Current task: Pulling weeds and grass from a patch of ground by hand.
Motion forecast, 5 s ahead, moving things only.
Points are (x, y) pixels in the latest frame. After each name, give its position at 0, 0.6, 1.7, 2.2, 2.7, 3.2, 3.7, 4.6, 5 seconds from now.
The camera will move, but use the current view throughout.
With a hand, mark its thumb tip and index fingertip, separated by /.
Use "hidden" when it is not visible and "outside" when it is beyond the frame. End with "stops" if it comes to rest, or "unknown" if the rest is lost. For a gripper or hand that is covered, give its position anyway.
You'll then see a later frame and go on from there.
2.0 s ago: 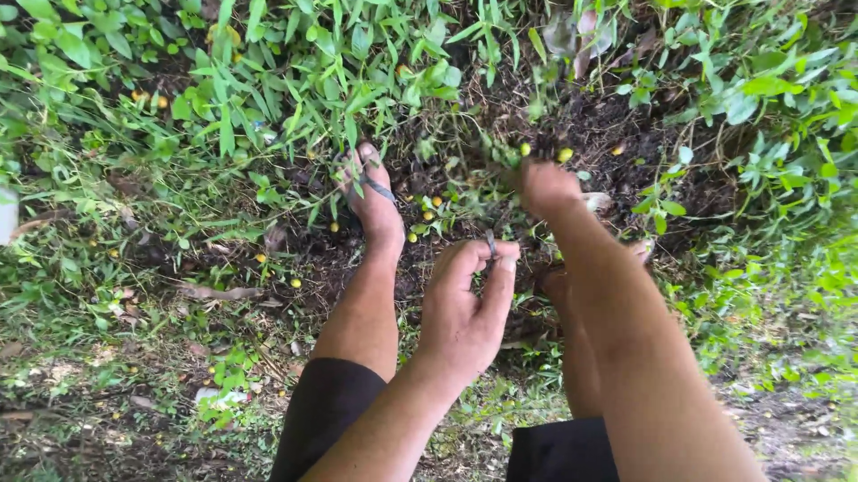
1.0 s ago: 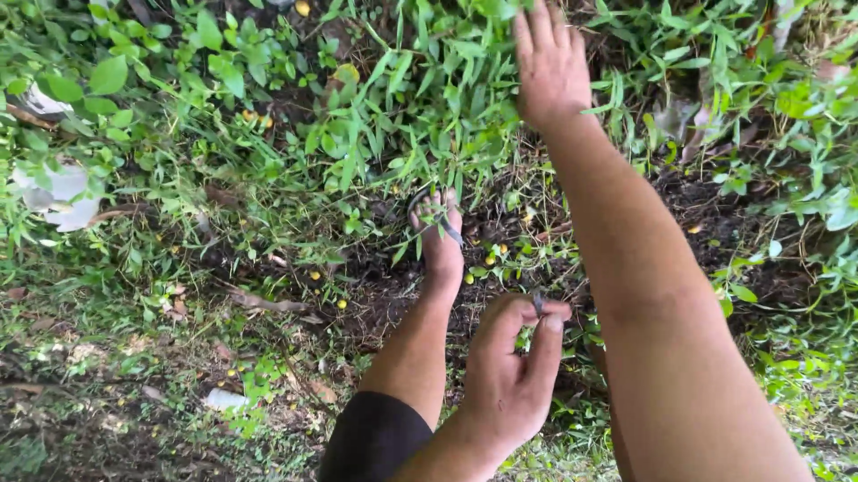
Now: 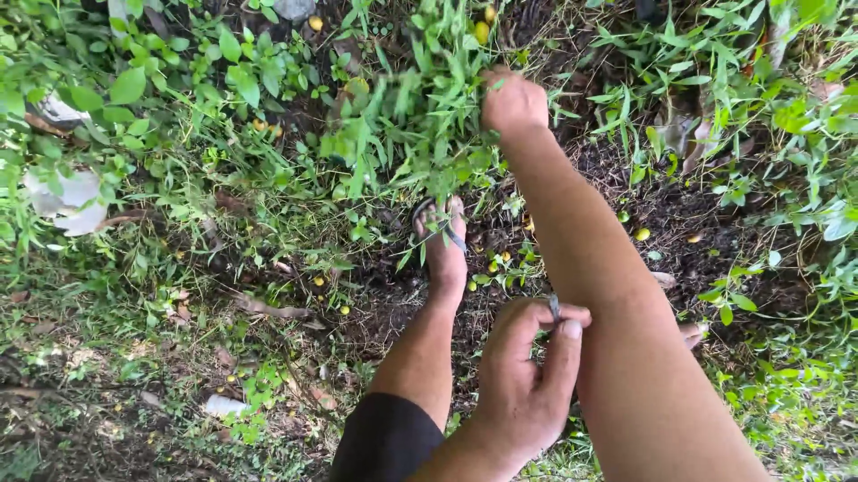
small gray stick-like item: (554, 308) (564, 310) (564, 316) (543, 318) (568, 326) (594, 337) (529, 345) (530, 318) (616, 351)
bunch of green grassy weeds: (449, 107) (499, 176) (502, 112) (521, 69) (488, 213) (534, 246) (455, 85) (455, 159) (579, 261)
left hand: (571, 324)/(576, 321) (581, 326)/(588, 320) (582, 334)/(588, 330) (562, 334)/(569, 329) (593, 344)/(602, 338) (617, 357)/(621, 351) (541, 357)/(550, 352) (548, 338)/(553, 333) (624, 378)/(611, 375)
right hand: (496, 106)/(486, 82) (535, 211)/(533, 189) (557, 116)/(558, 69) (563, 77)/(572, 42) (525, 238)/(525, 209) (573, 240)/(570, 220) (500, 93)/(482, 23) (517, 165)/(510, 147) (624, 275)/(631, 285)

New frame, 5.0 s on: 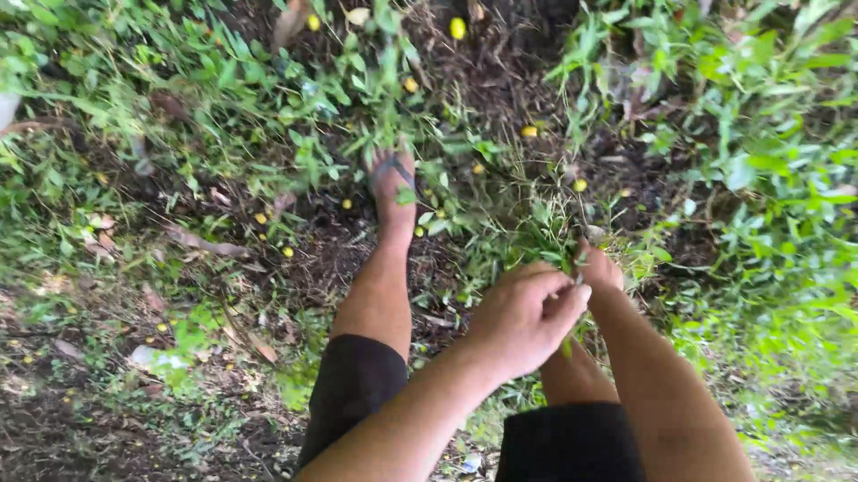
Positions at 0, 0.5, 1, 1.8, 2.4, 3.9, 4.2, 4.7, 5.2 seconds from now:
small gray stick-like item: (579, 274) (558, 294) hidden hidden hidden hidden hidden hidden hidden
bunch of green grassy weeds: (539, 234) (661, 290) (459, 155) (453, 134) (475, 282) (620, 365) (593, 439) (641, 421) hidden
left hand: (585, 295)/(573, 297) (555, 319)/(542, 327) (496, 330)/(483, 336) (494, 340)/(483, 336) (502, 336)/(489, 334) (548, 390)/(525, 384) (599, 452)/(573, 434) outside outside
right hand: (577, 248)/(582, 258) (691, 318)/(697, 292) (484, 148)/(464, 128) (476, 121)/(480, 116) (519, 289)/(520, 271) (636, 401)/(653, 378) outside/(610, 465) (636, 454)/(643, 447) (762, 424)/(757, 440)

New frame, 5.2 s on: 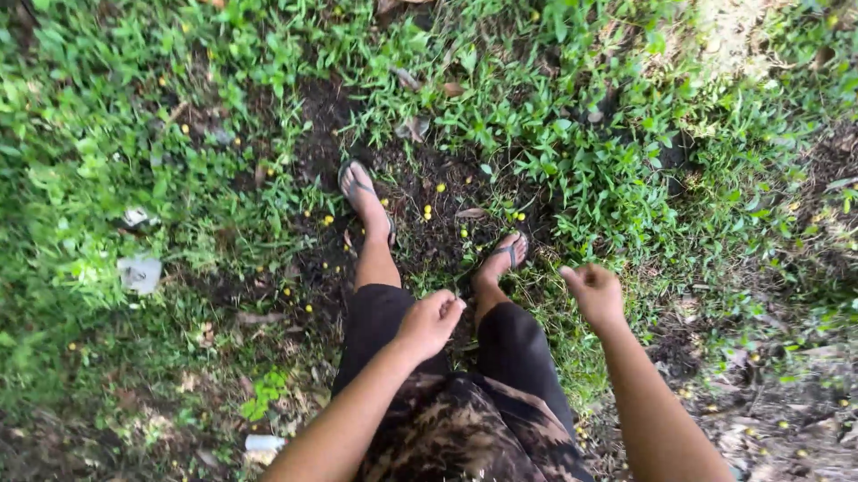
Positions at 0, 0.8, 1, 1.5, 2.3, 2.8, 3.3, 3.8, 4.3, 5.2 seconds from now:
clump of leafy weeds with roots: hidden hidden hidden hidden (502, 104) (498, 117) (487, 120) (443, 219) (504, 138) (480, 228)
left hand: (463, 305)/(455, 310) (346, 247)/(352, 265) (349, 235)/(355, 251) (463, 232)/(458, 241) (361, 160)/(351, 169) stops
right hand: (561, 273)/(576, 286) (415, 208)/(427, 217) (425, 208)/(435, 223) (473, 196)/(484, 200) (480, 132)/(504, 104) (473, 133)/(505, 131) (474, 133)/(487, 150) (432, 229)/(444, 231) (487, 163)/(508, 140) (495, 234)/(498, 226)

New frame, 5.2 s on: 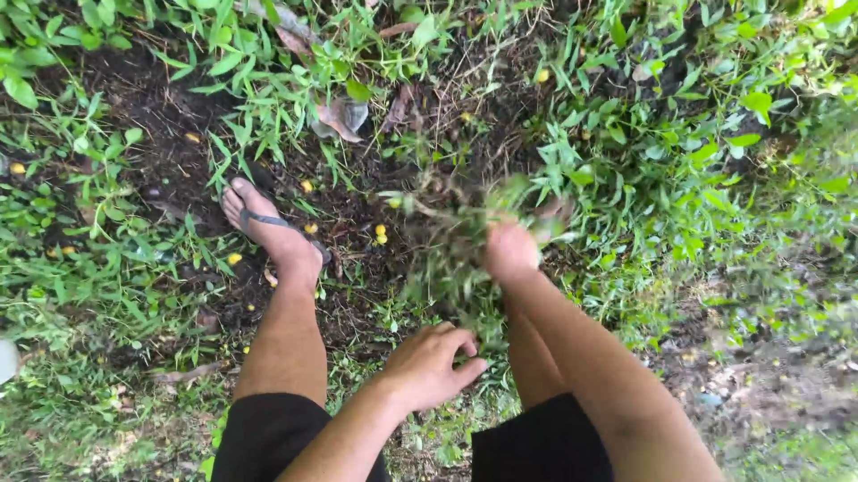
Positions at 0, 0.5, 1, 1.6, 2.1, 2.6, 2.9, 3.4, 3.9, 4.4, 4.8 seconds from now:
clump of leafy weeds with roots: (466, 241) (554, 134) (535, 116) (429, 166) (442, 66) (460, 57) (420, 137) (452, 272) (404, 72) (416, 50) (379, 218)
left hand: (235, 183)/(222, 193) (235, 190)/(219, 199) (234, 190)/(221, 199) (255, 205)/(250, 207) (257, 199)/(267, 197) (259, 196)/(260, 195) (256, 194)/(253, 196) (266, 198)/(263, 200) (283, 207)/(285, 206) (298, 201)/(292, 197) (297, 199)/(282, 202)
right hand: (491, 247)/(494, 232) (520, 162)/(584, 131) (537, 141)/(561, 139) (449, 191)/(461, 166) (413, 95)/(454, 55) (454, 108)/(485, 85) (433, 188)/(451, 172) (490, 302)/(490, 287) (403, 81)/(456, 41) (428, 75)/(445, 58) (419, 246)/(421, 223)

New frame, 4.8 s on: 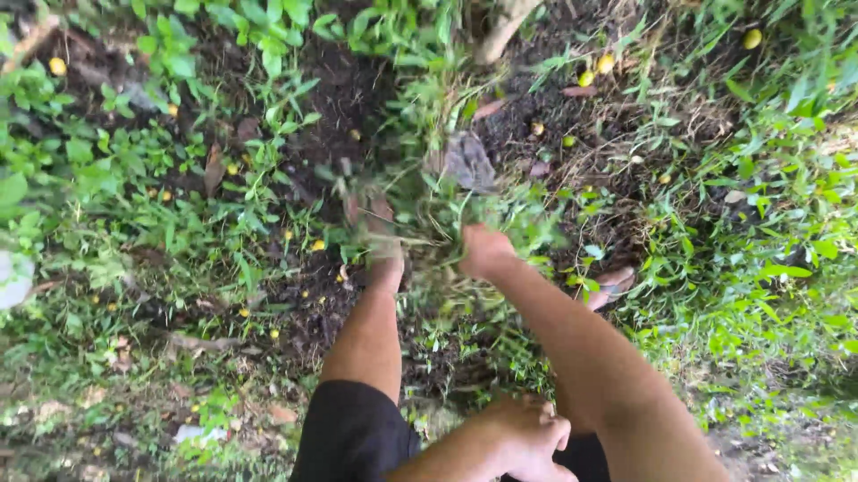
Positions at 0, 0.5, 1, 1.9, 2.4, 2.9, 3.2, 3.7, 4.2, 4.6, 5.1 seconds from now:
clump of leafy weeds with roots: (440, 230) (472, 246) (459, 90) (441, 274) (470, 74) (443, 33) (429, 43) (425, 235) (367, 101) (332, 98) (365, 203)
left hand: (377, 192)/(353, 191) (380, 205)/(370, 190) (375, 201)/(362, 199) (383, 220)/(367, 199) (377, 209)/(367, 205) (384, 210)/(381, 204) (373, 202)/(368, 197) (370, 224)/(370, 211) (373, 214)/(365, 210) (376, 228)/(369, 218) (379, 227)/(365, 211)
right hand: (470, 264)/(474, 245) (519, 284)/(516, 262) (470, 136)/(472, 68) (487, 308)/(494, 292) (497, 89)/(511, 42) (456, 12)/outside (448, 52)/(448, 38) (461, 268)/(452, 254) (396, 109)/(397, 79) (348, 58)/(349, 61) (417, 224)/(415, 172)

